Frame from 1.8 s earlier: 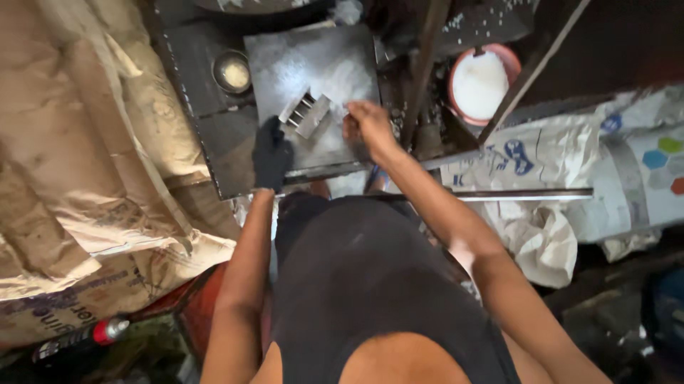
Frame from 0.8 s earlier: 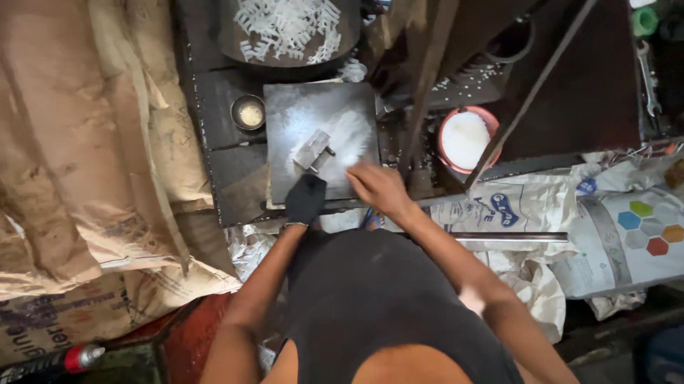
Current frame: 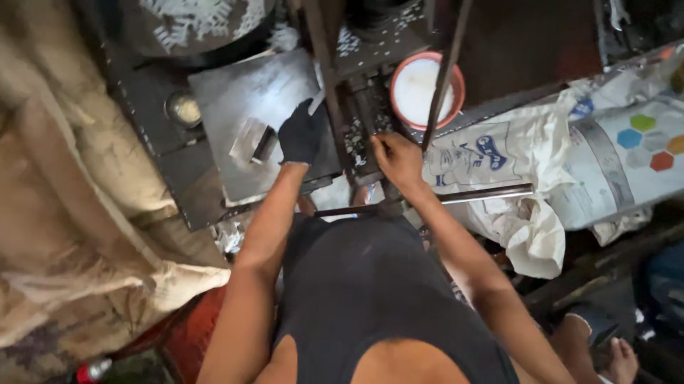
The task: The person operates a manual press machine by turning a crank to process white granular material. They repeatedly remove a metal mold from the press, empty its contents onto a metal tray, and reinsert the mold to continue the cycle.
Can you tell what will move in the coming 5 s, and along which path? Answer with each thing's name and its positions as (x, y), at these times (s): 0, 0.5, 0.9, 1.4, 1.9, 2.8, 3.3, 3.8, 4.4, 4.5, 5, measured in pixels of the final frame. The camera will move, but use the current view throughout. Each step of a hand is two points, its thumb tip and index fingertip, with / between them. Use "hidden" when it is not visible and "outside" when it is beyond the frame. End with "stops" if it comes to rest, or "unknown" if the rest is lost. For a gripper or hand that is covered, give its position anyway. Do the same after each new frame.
metal mold block with guide pins: (251, 141) (251, 141) (255, 130) (280, 95) (303, 62) (320, 72) (329, 58) stops
flat metal mold plate: (316, 102) (288, 140) (277, 135) (296, 104) (311, 73) hidden hidden hidden hidden hidden hidden
steel crank handle bar: (411, 203) (411, 203) (411, 203) (411, 203) (411, 203) (411, 203) (385, 196) (387, 198) (380, 202) (386, 197) (399, 193)
left hand: (319, 108)/(311, 97) (246, 172)/(230, 160) (266, 147)/(241, 125) (292, 123)/(273, 92) (310, 85)/(287, 61) (322, 89)/(323, 81) (286, 157)/(290, 153) (311, 219)/(316, 208) (314, 227)/(301, 229) (318, 230)/(310, 226) (364, 120)/(366, 118)
right hand: (373, 136)/(376, 134) (277, 154)/(301, 119) (275, 152)/(291, 120) (387, 125)/(389, 117) (382, 127)/(385, 122) (378, 131)/(381, 125) (416, 154)/(422, 147) (426, 185)/(410, 178) (537, 135)/(506, 153) (539, 130)/(505, 146) (590, 99)/(564, 103)

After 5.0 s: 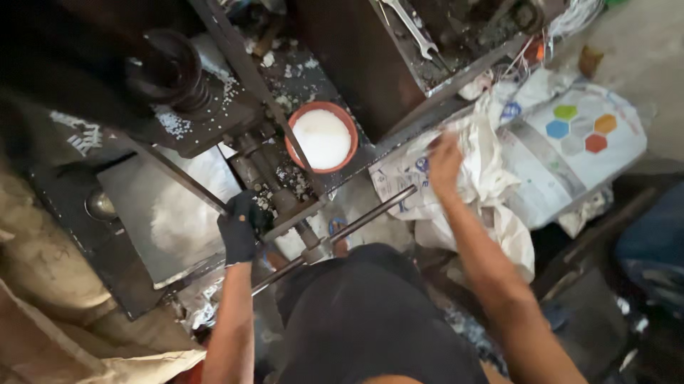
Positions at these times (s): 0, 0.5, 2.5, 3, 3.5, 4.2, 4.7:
steel crank handle bar: (318, 250) (318, 250) (318, 250) (318, 250) (326, 248) (340, 245) (331, 260)
left hand: (247, 197)/(252, 194) (244, 195)/(250, 193) (242, 197)/(252, 197) (255, 210)/(250, 204) (257, 293)/(251, 293) (268, 283)/(261, 286) (269, 270)/(275, 266)
right hand: (447, 135)/(434, 141) outside unknown

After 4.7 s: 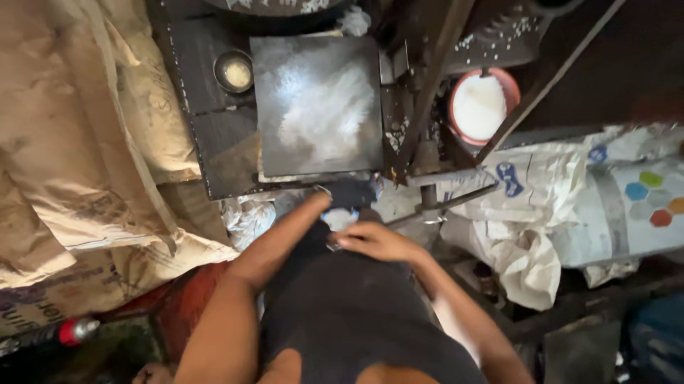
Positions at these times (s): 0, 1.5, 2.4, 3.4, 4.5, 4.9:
metal mold block with guide pins: (391, 62) (380, 73) (346, 118) (336, 121) stops
flat metal mold plate: (395, 75) hidden (347, 130) (345, 133) (369, 122) (359, 114)
left hand: (364, 199)/(368, 198) (395, 84)/(373, 63) (344, 140)/(320, 116) (296, 143)/(300, 139) (376, 138)/(375, 118) (406, 79)/(403, 65)
right hand: (347, 245)/(338, 243) (454, 70)/(451, 69) (446, 84)/(456, 69) (453, 150)/(444, 148) (423, 156)/(422, 149) (463, 128)/(465, 124)

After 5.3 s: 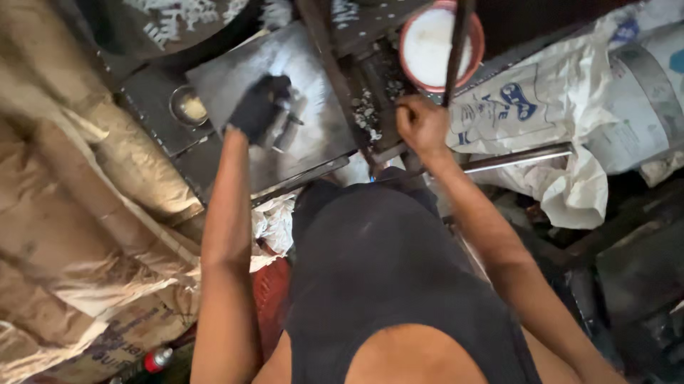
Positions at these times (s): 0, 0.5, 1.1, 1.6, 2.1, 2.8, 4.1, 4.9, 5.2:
metal mold block with guide pins: (282, 115) (264, 135) (306, 140) (290, 142) (256, 132) (258, 124) (259, 127) stops
flat metal mold plate: (293, 103) (282, 158) (312, 148) (306, 140) (271, 138) (274, 135) (261, 155) (290, 124) (302, 111)
left hand: (284, 99)/(289, 81) (287, 153)/(261, 122) (317, 157)/(298, 117) (301, 167)/(287, 120) (241, 120)/(247, 116) (239, 123)/(242, 114) (271, 152)/(254, 151) (326, 68)/(316, 55) (307, 124)/(293, 114)
right hand: (403, 102)/(399, 97) (394, 103)/(409, 123) (388, 109)/(404, 124) (396, 111)/(400, 100) (283, 146)/(286, 146) (310, 144)/(308, 147) (267, 143)/(248, 129) (387, 101)/(391, 99) (358, 135)/(359, 131)

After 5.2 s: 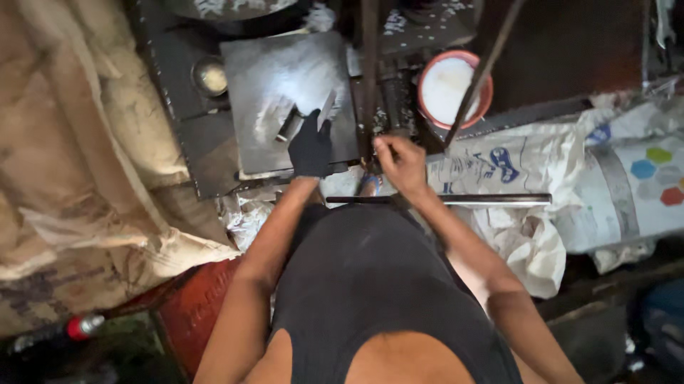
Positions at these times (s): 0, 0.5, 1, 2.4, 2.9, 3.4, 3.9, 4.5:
metal mold block with guide pins: (278, 119) (282, 113) (284, 107) (363, 53) (345, 62) stops
flat metal mold plate: (326, 110) (308, 124) (289, 115) hidden hidden hidden hidden hidden
steel crank handle bar: (419, 201) (419, 201) (419, 201) (419, 201) (392, 196) (390, 197) (391, 196) (397, 195)
left hand: (328, 122)/(317, 110) (260, 128)/(256, 115) (289, 130)/(266, 105) (365, 64)/(357, 44) (303, 117)/(309, 114) (327, 158)/(334, 154) (325, 214)/(322, 214) (341, 174)/(342, 165)
right hand: (377, 143)/(378, 140) (297, 132)/(317, 103) (336, 147)/(334, 143) (396, 115)/(400, 124) (431, 196)/(439, 186) (402, 185)/(406, 175) (535, 158)/(509, 159) (546, 149)/(510, 157)

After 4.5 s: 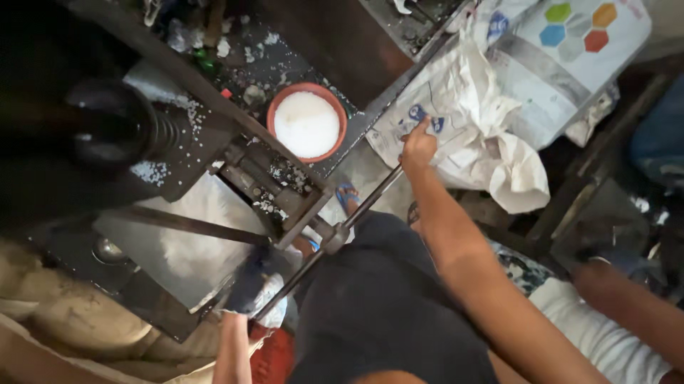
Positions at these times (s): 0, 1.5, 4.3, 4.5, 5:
left hand: (272, 262)/(272, 250) (264, 205)/(274, 201) (260, 200)/(268, 196) (257, 198)/(262, 192) (258, 199)/(259, 191)

